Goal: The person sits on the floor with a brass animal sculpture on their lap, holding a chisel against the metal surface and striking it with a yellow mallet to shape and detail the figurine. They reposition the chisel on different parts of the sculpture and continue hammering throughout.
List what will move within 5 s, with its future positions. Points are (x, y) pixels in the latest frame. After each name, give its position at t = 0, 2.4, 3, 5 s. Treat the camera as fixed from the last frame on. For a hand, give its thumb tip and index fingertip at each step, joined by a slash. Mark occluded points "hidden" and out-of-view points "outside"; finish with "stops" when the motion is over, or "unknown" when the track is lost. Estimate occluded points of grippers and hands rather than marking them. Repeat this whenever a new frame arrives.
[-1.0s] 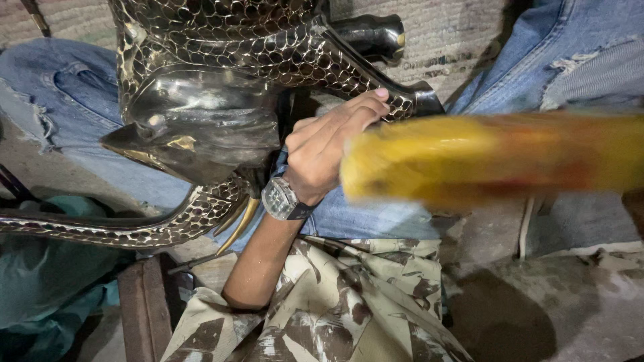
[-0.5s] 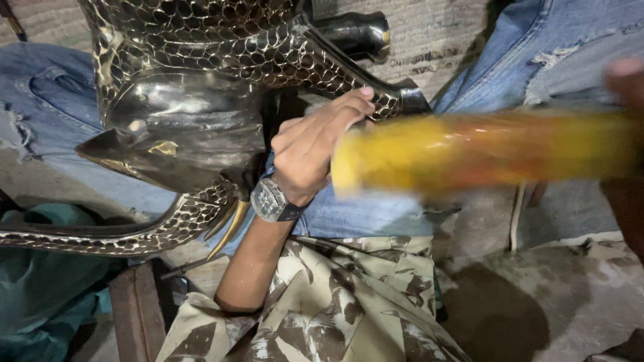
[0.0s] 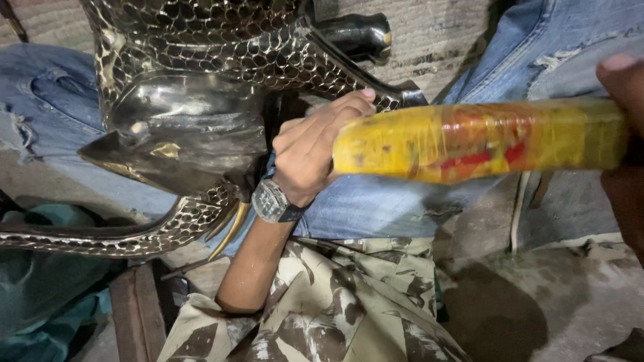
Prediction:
left hand: (371, 132)/(361, 108) (366, 120)/(359, 100) (360, 118)/(361, 104) (340, 119)/(361, 96)

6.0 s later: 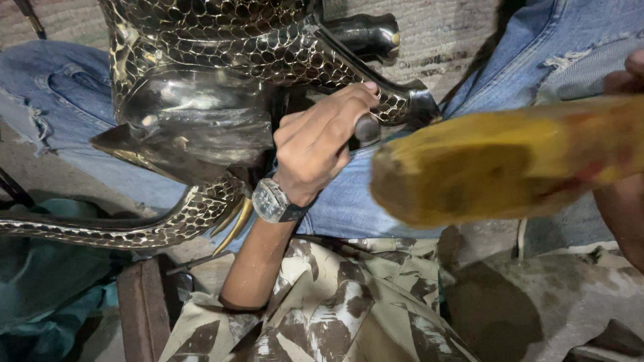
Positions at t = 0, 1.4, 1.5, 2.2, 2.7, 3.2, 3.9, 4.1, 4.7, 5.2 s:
yellow tape-wrapped mallet: hidden (558, 177) (526, 134) (551, 161) (553, 162) (534, 142) (562, 168) (559, 174) (534, 142) (566, 161)

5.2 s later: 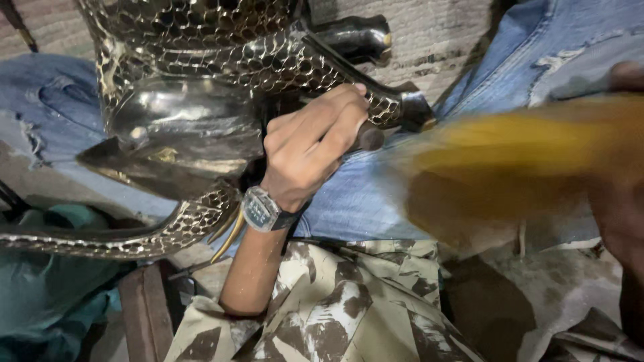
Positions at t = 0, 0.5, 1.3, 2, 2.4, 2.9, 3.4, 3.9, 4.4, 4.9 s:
yellow tape-wrapped mallet: (563, 156) (560, 161) (550, 164) (593, 217) (516, 136) (520, 131) (517, 136) (532, 157) (624, 133) (616, 113)
left hand: (363, 118)/(358, 103) (359, 118)/(356, 104) (361, 120)/(357, 109) (362, 116)/(358, 107) (359, 117)/(355, 105) (364, 117)/(357, 106) (361, 119)/(359, 109) (362, 122)/(361, 112) (406, 202)/(415, 191) (415, 278)/(413, 268)
right hand: (592, 143)/(612, 99) (581, 135)/(610, 93) (569, 128)/(582, 104) (574, 135)/(588, 116) (569, 126)/(590, 95) (574, 131)/(595, 96) (568, 129)/(590, 94) (551, 151)/(594, 106) (579, 137)/(588, 131) (595, 105)/(608, 91)

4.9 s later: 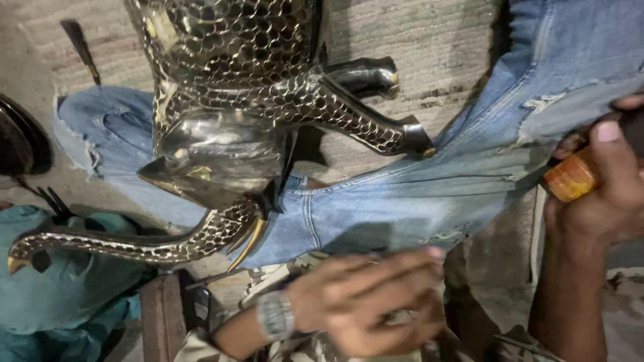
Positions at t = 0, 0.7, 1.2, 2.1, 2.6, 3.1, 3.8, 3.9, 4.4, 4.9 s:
yellow tape-wrapped mallet: (619, 146) (612, 135) (596, 149) (598, 157) (577, 192) (549, 168) (542, 166) (499, 162) (499, 175) (509, 154)
dark metal chisel: hidden hidden (410, 141) (412, 155) (420, 160) (420, 157) (425, 161) stops
left hand: (419, 296)/(418, 286) (351, 243)/(361, 218) (380, 123)/(414, 130) (370, 133)/(417, 141) (383, 145)/(423, 140) (378, 143)/(420, 141) (391, 146)/(420, 145) (391, 146)/(417, 147) (392, 141)/(427, 148) (389, 144)/(421, 145)
right hand: (597, 138)/(610, 126) (563, 137)/(587, 123) (561, 141)/(587, 125) (568, 142)/(569, 131) (518, 197)/(547, 187) (472, 204)/(520, 194) (468, 200)/(509, 183) (470, 194)/(506, 180) (467, 204)/(492, 190) (478, 205)/(528, 191)

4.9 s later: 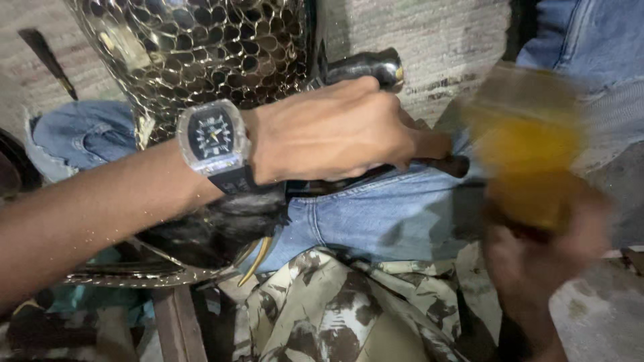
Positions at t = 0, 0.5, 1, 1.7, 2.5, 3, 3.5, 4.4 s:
yellow tape-wrapped mallet: (528, 146) (585, 215) (595, 226) (604, 233) (616, 210) (617, 164) (594, 167) (607, 165)
dark metal chisel: (438, 163) (442, 169) (441, 172) (443, 169) (481, 95) (489, 74) outside outside
left hand: (398, 144)/(434, 145) (397, 150)/(445, 150) (386, 144)/(434, 150) (408, 142)/(453, 145) (451, 127)/(478, 83) (437, 96)/(476, 68) (456, 39)/(454, 10) (454, 47)/(454, 1)
right hand: (494, 201)/(550, 187) (489, 217)/(522, 178) (495, 218)/(522, 191) (490, 215)/(541, 192) (514, 211)/(593, 193) (511, 192)/(575, 171) (477, 212)/(576, 193) (374, 210)/(401, 161)

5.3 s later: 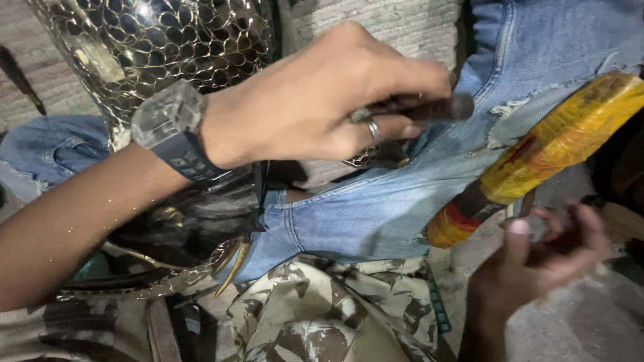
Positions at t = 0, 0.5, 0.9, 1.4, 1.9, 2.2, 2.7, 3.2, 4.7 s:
yellow tape-wrapped mallet: (541, 153) (545, 154) (539, 155) (547, 173) (526, 173) (487, 102) (468, 95) (524, 143) (516, 125)
dark metal chisel: (418, 108) (410, 94) (406, 137) (392, 144) (390, 158) (391, 151) (391, 160) stops
left hand: (403, 123)/(429, 106) (390, 115)/(420, 91) (392, 143)/(430, 124) (361, 139)/(415, 123) (366, 145)/(414, 135) (378, 156)/(396, 138) (369, 159)/(398, 143) (375, 160)/(402, 137) (357, 145)/(387, 139)
right hand: (515, 222)/(582, 215) (448, 212)/(531, 192) (440, 211)/(508, 204) (476, 242)/(512, 221) (443, 236)/(512, 197) (422, 215)/(480, 195) (425, 200)/(484, 190) (427, 207)/(492, 200) (430, 209)/(507, 193)

